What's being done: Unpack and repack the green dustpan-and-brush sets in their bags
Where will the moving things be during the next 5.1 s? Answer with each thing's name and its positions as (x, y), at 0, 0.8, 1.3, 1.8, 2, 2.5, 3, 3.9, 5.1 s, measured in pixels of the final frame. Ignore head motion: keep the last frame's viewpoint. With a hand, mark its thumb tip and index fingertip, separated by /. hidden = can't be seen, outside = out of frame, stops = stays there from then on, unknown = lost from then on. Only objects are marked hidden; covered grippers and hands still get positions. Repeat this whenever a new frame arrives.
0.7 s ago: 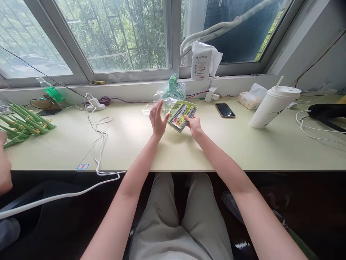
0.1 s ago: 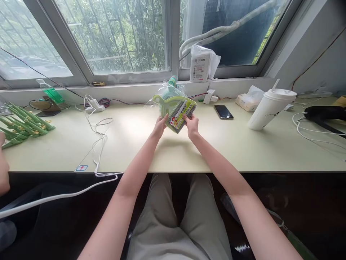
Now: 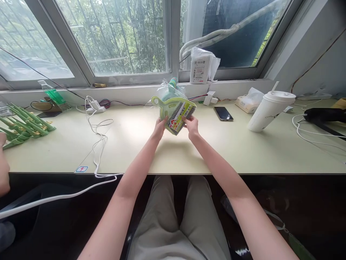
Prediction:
clear plastic bag: (169, 99) (156, 99) (152, 104) (166, 102) (168, 103) (170, 105) (173, 105) (179, 105) (178, 106)
left hand: (169, 115)/(169, 113) (156, 110)/(158, 109) (157, 111)/(157, 108) (169, 115)/(170, 114) (167, 113)/(170, 114) (167, 115)/(174, 116) (168, 113)/(175, 112) (178, 117)/(175, 112) (176, 118)/(171, 113)

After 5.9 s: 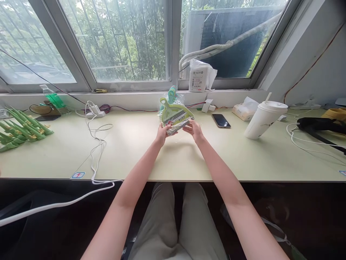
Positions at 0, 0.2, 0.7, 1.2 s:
light green dustpan-and-brush set: (176, 117) (172, 120) (174, 124) (176, 122)
clear plastic bag: (176, 117) (173, 122) (174, 125) (176, 122)
left hand: (172, 125)/(168, 121) (166, 126)/(165, 123) (168, 131)/(168, 128) (171, 127)/(170, 126)

